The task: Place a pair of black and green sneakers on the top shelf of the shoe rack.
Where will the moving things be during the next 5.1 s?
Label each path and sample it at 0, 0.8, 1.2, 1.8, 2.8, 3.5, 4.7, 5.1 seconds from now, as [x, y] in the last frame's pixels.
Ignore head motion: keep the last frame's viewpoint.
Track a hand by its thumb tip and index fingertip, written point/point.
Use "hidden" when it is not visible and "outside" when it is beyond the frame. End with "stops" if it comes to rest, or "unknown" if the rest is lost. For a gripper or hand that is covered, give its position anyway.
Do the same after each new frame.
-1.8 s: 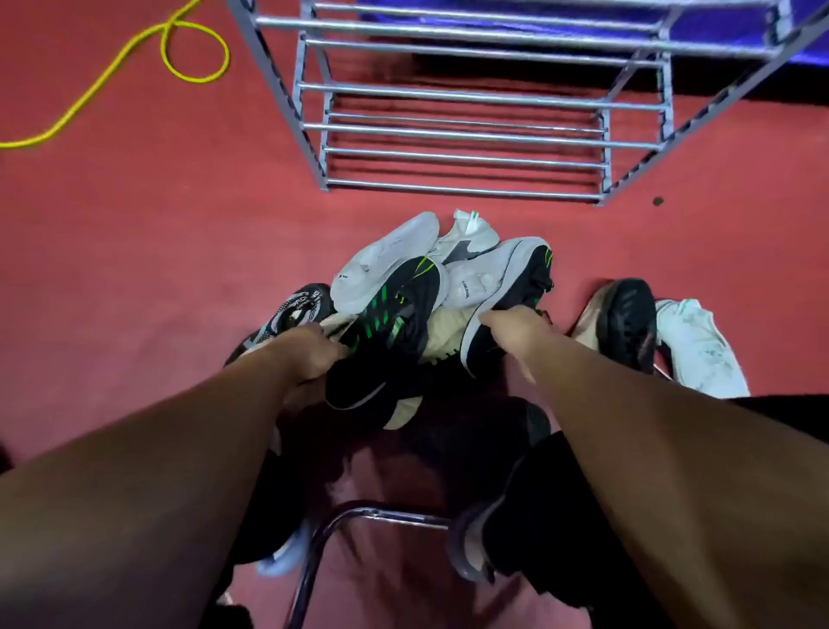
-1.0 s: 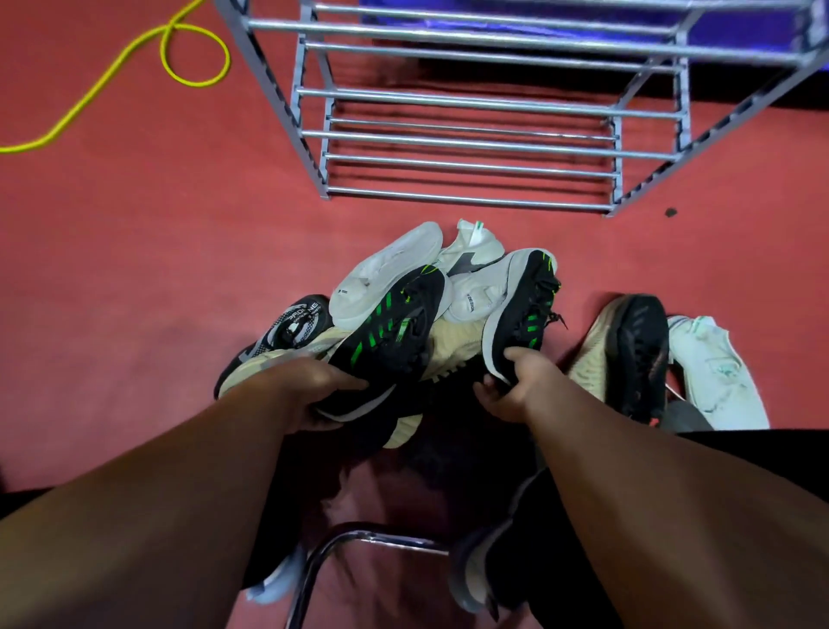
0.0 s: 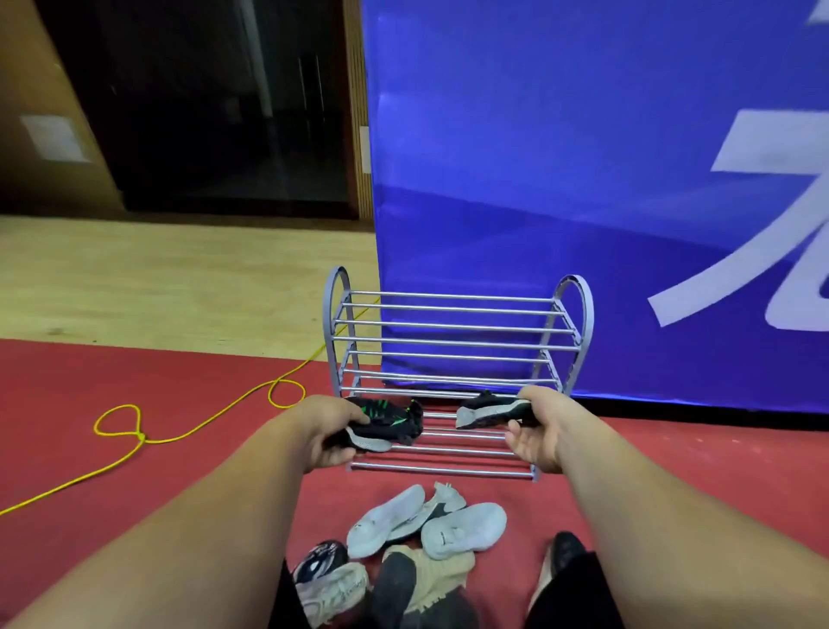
black and green sneaker: [378, 424] [343, 309] [356, 297] [362, 299] [349, 309] stops
black and green sneaker: [496, 411] [455, 281] [444, 276] [418, 285] [405, 311] [397, 310] [411, 315] [411, 315]
left hand: [368, 422]/[362, 431] [339, 314]/[335, 320] [355, 309]/[352, 316] [365, 333]/[367, 341] [347, 341]/[351, 339] [347, 350]/[349, 351] [440, 364]/[424, 339] [419, 426]/[407, 395]
right hand: [512, 397]/[509, 410] [469, 274]/[464, 282] [451, 284]/[451, 291] [422, 301]/[424, 304] [396, 347]/[395, 343] [394, 347]/[397, 351] [585, 407]/[592, 395] [544, 435]/[553, 409]

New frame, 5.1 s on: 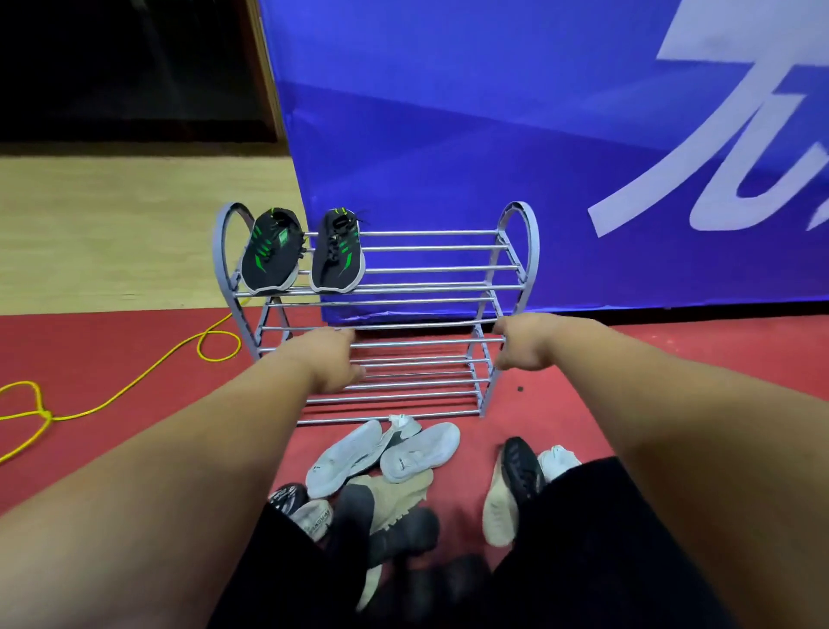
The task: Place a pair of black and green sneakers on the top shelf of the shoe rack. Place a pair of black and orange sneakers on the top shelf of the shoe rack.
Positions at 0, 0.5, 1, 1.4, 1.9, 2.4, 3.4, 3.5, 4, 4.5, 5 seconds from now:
black sneaker with small orange chevrons: hidden [595, 530] [595, 530] [595, 530] [611, 541] [616, 543] [478, 462] [455, 458] [396, 457] [404, 458] [404, 468]
left hand: [364, 368]/[348, 336] [434, 428]/[421, 409] [466, 455]/[449, 440] [494, 478]/[480, 466] [530, 510]/[525, 515] [526, 501]/[530, 503] [468, 431]/[468, 431] [440, 426]/[440, 432] [330, 490]/[328, 497] [349, 490]/[349, 494] [364, 500]/[357, 498]
right hand: [496, 360]/[502, 333] [561, 434]/[565, 412] [590, 476]/[597, 473] [574, 493]/[572, 493] [586, 525]/[573, 526] [585, 515]/[578, 514] [503, 438]/[502, 454] [461, 451]/[462, 467] [401, 466]/[398, 463] [420, 477]/[420, 473] [417, 469]/[418, 468]

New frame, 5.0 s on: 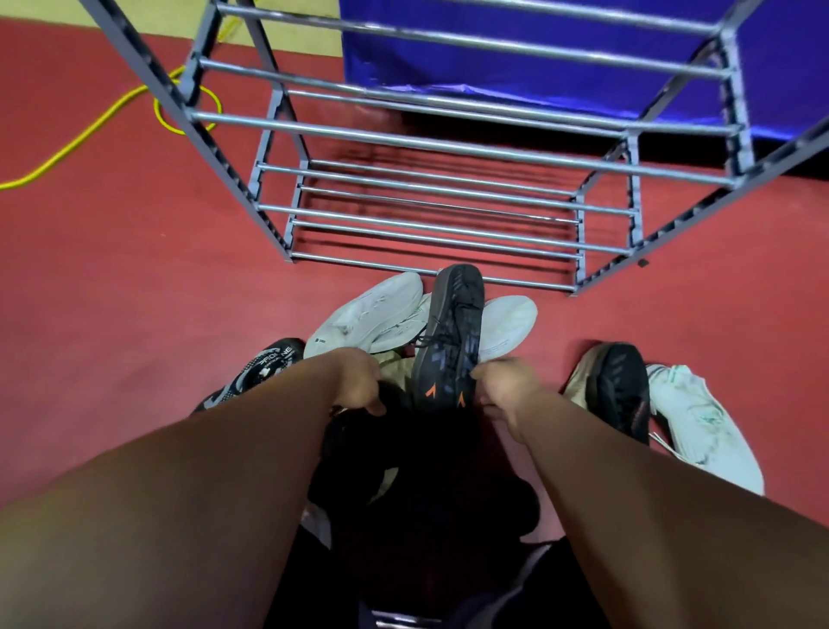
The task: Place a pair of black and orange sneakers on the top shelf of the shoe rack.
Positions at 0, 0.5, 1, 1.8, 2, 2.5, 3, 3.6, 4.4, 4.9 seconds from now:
black sneaker with orange heel tab: [464, 507] [464, 507] [464, 507] [464, 507] [464, 507] [464, 507] [428, 504] [432, 495] [543, 417] [628, 375]
black sneaker with small orange chevrons: [395, 461] [395, 461] [395, 461] [395, 461] [395, 461] [395, 461] [378, 445] [377, 462] [303, 352] [348, 313]
black sneaker with white mesh pattern: [359, 441] [450, 356] [584, 317] [536, 389] [537, 394] [521, 428] stops
left hand: [384, 411]/[374, 398] [453, 246]/[458, 247] [565, 124]/[581, 143] [501, 328]/[503, 331] [414, 349]/[417, 361] [359, 398]/[358, 406] [342, 424]/[339, 428] [356, 450]/[339, 450] [252, 369]/[262, 355] [253, 313]/[272, 296]
right hand: [472, 374]/[474, 373] [495, 285]/[467, 336] [747, 223]/[560, 316] [566, 376]/[548, 376] [559, 386]/[551, 388] [462, 469]/[458, 475] [448, 495]/[446, 475] [461, 531]/[465, 506] [614, 468]/[598, 454] [714, 442]/[658, 378]

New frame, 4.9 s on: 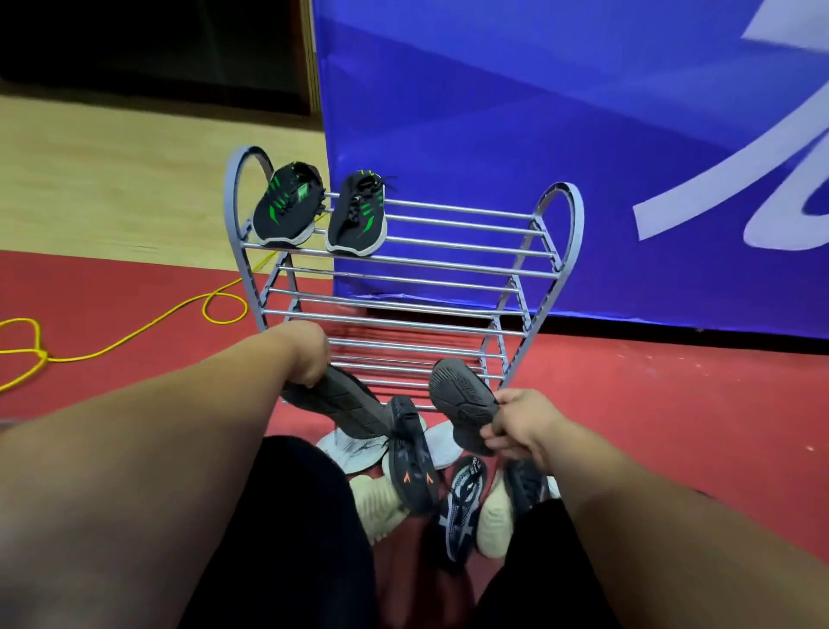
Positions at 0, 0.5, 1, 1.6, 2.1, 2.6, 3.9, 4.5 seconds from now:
black sneaker with orange heel tab: [523, 485] [523, 485] [523, 485] [523, 485] [523, 485] [531, 493] [532, 403] [569, 309]
black sneaker with orange heel tab: [466, 406] [486, 432] [460, 418] [466, 410] [475, 455] [459, 452] [422, 399] [397, 344]
black sneaker with small orange chevrons: [337, 398] [401, 453] [387, 490] stops
left hand: [309, 372]/[312, 372] [361, 379]/[385, 397] [383, 394]/[383, 397] [454, 446]/[454, 452] [444, 473]/[464, 465] [427, 459]/[445, 462] [389, 386]/[389, 399] [367, 283]/[372, 310]
right hand: [502, 428]/[480, 407] [517, 448]/[501, 420] [494, 426]/[485, 402] [472, 443]/[469, 434] [572, 500]/[556, 510] [555, 542]/[551, 537] [541, 397]/[549, 411] [608, 284]/[613, 298]

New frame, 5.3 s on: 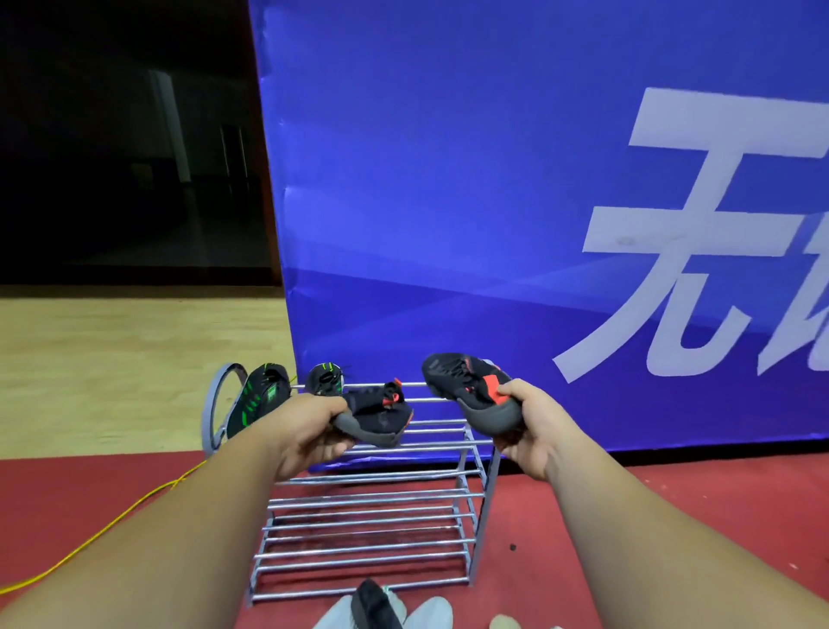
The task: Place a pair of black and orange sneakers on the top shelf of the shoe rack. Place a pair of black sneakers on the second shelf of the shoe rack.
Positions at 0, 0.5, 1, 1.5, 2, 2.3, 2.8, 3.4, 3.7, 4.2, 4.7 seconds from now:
black sneaker with orange heel tab: [471, 390] [451, 387] [441, 409] [446, 411] [451, 400] [451, 402] [452, 412] stops
black sneaker with orange heel tab: [373, 414] [374, 416] [392, 406] [404, 402] [403, 408] stops
black sneaker with small orange chevrons: [374, 606] [374, 606] [374, 606] [374, 606] [374, 606] [374, 606] [374, 606] [374, 606] [374, 606] [374, 606] [355, 587]
left hand: [347, 420]/[354, 422] [363, 434]/[367, 420] [383, 428]/[380, 409] [413, 415]/[397, 421] [420, 439]/[385, 407] [422, 436]/[389, 405] [403, 439]/[380, 413] [329, 529]/[318, 531] [306, 580]/[302, 591] outside outside
right hand: [493, 392]/[488, 395] [462, 410]/[458, 412] [458, 438]/[450, 429] [457, 440]/[450, 431] [444, 424]/[454, 419] [446, 420]/[464, 411] [456, 441]/[472, 427] [434, 555]/[439, 553] [406, 574]/[408, 575] outside outside

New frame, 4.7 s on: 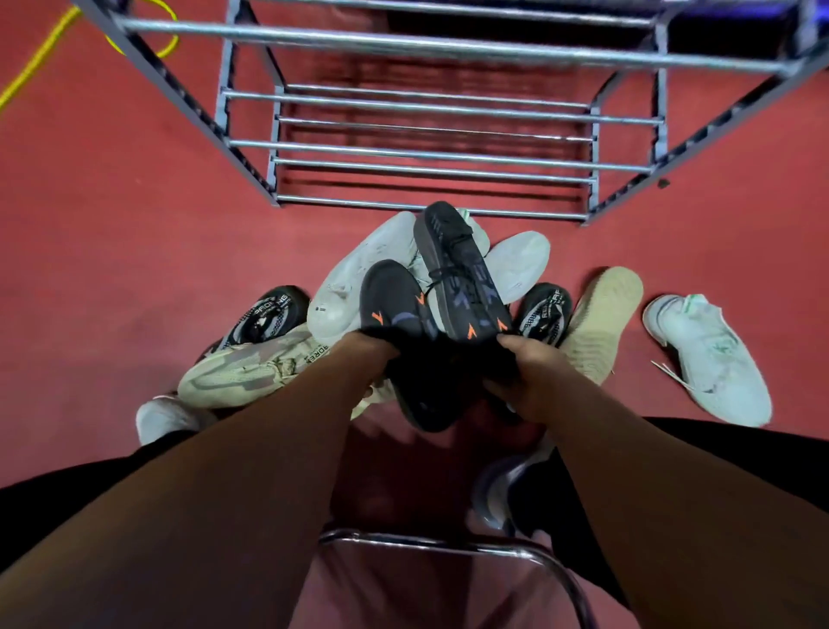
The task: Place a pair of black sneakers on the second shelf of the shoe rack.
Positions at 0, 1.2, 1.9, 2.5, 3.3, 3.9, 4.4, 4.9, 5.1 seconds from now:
black sneaker with small orange chevrons: [462, 283] hidden hidden hidden outside outside outside outside outside
black sneaker with small orange chevrons: [407, 344] [188, 312] [140, 260] [61, 77] outside outside outside outside outside
left hand: [398, 356]/[396, 361] [72, 309]/[138, 265] [119, 198]/[229, 266] [142, 181]/[197, 163] outside outside/[193, 32] [173, 21]/[204, 37] [167, 6]/[190, 48] [246, 83]/[246, 117]
right hand: [492, 342]/[488, 344] [485, 311]/[401, 301] [422, 213]/[352, 168] [400, 132]/[361, 116] outside/[329, 18] [323, 43]/[308, 96] [326, 39]/[303, 87] [336, 52]/[336, 98] [402, 66]/[405, 117]

